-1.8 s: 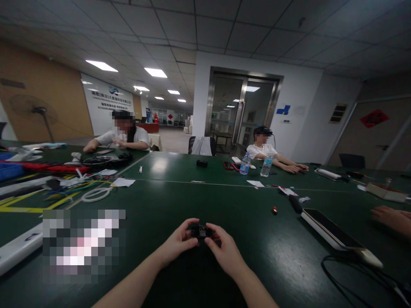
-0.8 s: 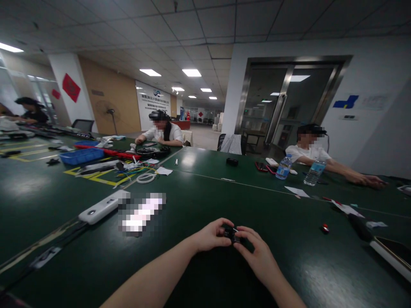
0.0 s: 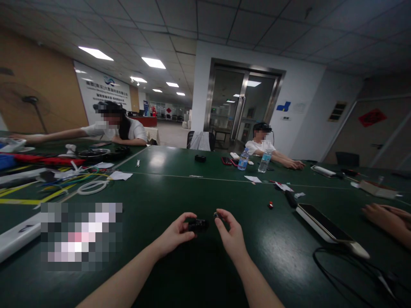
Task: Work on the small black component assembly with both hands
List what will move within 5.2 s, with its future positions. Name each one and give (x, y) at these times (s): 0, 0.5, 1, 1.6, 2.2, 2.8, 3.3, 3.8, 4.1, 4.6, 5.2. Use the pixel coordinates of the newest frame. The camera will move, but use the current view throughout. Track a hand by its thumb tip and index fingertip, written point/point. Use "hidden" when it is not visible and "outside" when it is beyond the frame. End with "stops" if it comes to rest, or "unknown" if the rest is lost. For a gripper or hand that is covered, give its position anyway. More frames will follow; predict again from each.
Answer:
small black and metal insert: (215, 216) (230, 210) (230, 209) (200, 225) (200, 229) (200, 233) (200, 231) (200, 230) (199, 232) (200, 233) (200, 228)
left hand: (195, 234)/(197, 218) (194, 234)/(196, 218) (194, 234)/(196, 217) (196, 236)/(198, 219) (196, 234)/(198, 220) (198, 241)/(200, 224) (198, 239)/(199, 225) (197, 241)/(199, 221) (198, 243)/(200, 227) (199, 243)/(199, 225) (197, 236)/(198, 222)
right hand: (217, 218)/(216, 211) (233, 212)/(232, 204) (228, 212)/(231, 204) (202, 235)/(200, 226) (201, 237)/(199, 223) (203, 231)/(204, 220) (202, 241)/(201, 224) (202, 239)/(201, 225) (201, 238)/(199, 230) (202, 241)/(200, 228) (205, 234)/(201, 226)

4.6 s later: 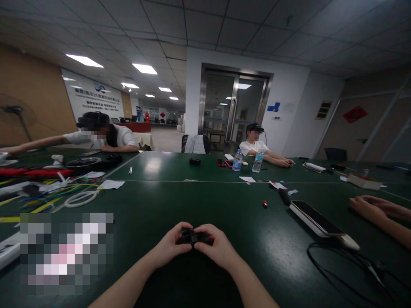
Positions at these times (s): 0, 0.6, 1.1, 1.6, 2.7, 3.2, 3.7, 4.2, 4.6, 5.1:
black plastic component body: (190, 237) (190, 233) (191, 235) (191, 236) (192, 228) (192, 230) (191, 229) (192, 229) (191, 233) (191, 234)
small black and metal insert: (194, 238) (194, 233) (194, 235) (195, 237) (209, 220) (218, 213) (217, 215) (202, 227) (195, 232) (195, 233)
left hand: (193, 249)/(193, 230) (191, 242)/(191, 227) (192, 243)/(192, 227) (192, 247)/(194, 229) (189, 241)/(191, 222) (188, 240)/(190, 222) (188, 239)/(190, 222) (191, 242)/(192, 225) (192, 245)/(194, 228) (191, 244)/(193, 228)
right hand: (196, 246)/(194, 233) (198, 239)/(195, 231) (197, 243)/(195, 232) (196, 244)/(194, 234) (210, 223)/(209, 215) (219, 217)/(218, 209) (218, 218)/(218, 210) (202, 232)/(201, 224) (197, 241)/(194, 233) (197, 242)/(193, 234)

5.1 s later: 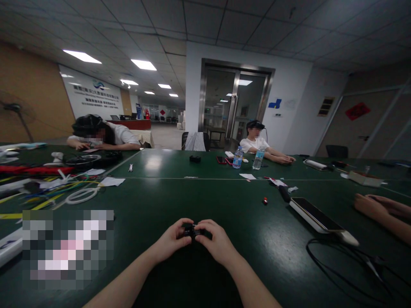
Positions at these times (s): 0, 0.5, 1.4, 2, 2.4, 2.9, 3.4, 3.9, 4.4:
left hand: (192, 240)/(194, 225) (192, 240)/(194, 225) (192, 241)/(195, 225) (191, 240)/(194, 224) (192, 241)/(195, 225) (193, 239)/(194, 225) (190, 234)/(193, 224) (188, 232)/(191, 222) (191, 239)/(193, 220)
right hand: (197, 238)/(194, 230) (199, 238)/(194, 231) (198, 237)/(193, 232) (199, 235)/(195, 229) (198, 238)/(193, 232) (196, 241)/(193, 231) (196, 241)/(192, 225) (197, 240)/(196, 219) (200, 235)/(199, 216)

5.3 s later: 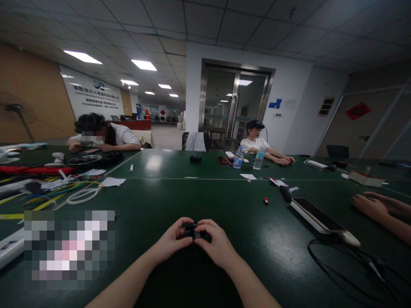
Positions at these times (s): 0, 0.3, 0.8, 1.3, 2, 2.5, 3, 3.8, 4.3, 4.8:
small black and metal insert: (196, 230) (201, 225) (217, 210) (227, 206) (208, 218) (195, 228) (195, 233) (195, 228) stops
right hand: (197, 241)/(194, 233) (202, 232)/(200, 224) (217, 214)/(216, 207) (230, 209)/(228, 201) (209, 222)/(208, 213) (197, 240)/(193, 229) (199, 238)/(195, 227) (201, 235)/(199, 219) stops

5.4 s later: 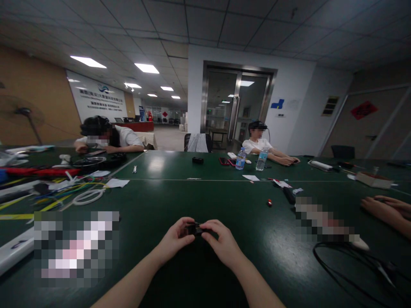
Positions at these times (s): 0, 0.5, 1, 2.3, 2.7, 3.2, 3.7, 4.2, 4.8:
right hand: (205, 234)/(199, 228) (204, 236)/(201, 224) (204, 235)/(199, 227) (205, 235)/(202, 219) (205, 235)/(199, 229) (204, 235)/(199, 229) (201, 239)/(199, 230) stops

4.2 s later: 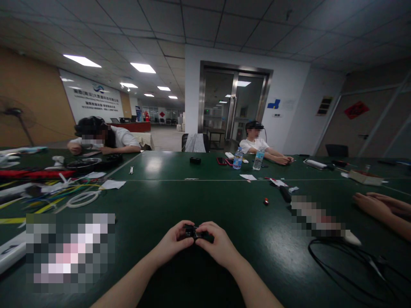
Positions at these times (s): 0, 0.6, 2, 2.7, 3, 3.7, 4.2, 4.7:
small black and metal insert: (195, 233) (195, 234) (205, 223) (195, 231) (196, 229) (196, 233) (195, 234) (196, 237)
left hand: (194, 240)/(195, 227) (194, 241)/(195, 224) (191, 237)/(192, 221) (192, 236)/(193, 224) (194, 229)/(194, 226) (194, 231)/(193, 229) stops
right hand: (198, 242)/(195, 233) (199, 241)/(195, 233) (205, 227)/(204, 219) (200, 240)/(197, 223) (199, 241)/(197, 225) (198, 241)/(195, 239) (199, 243)/(196, 237) (199, 243)/(195, 234)

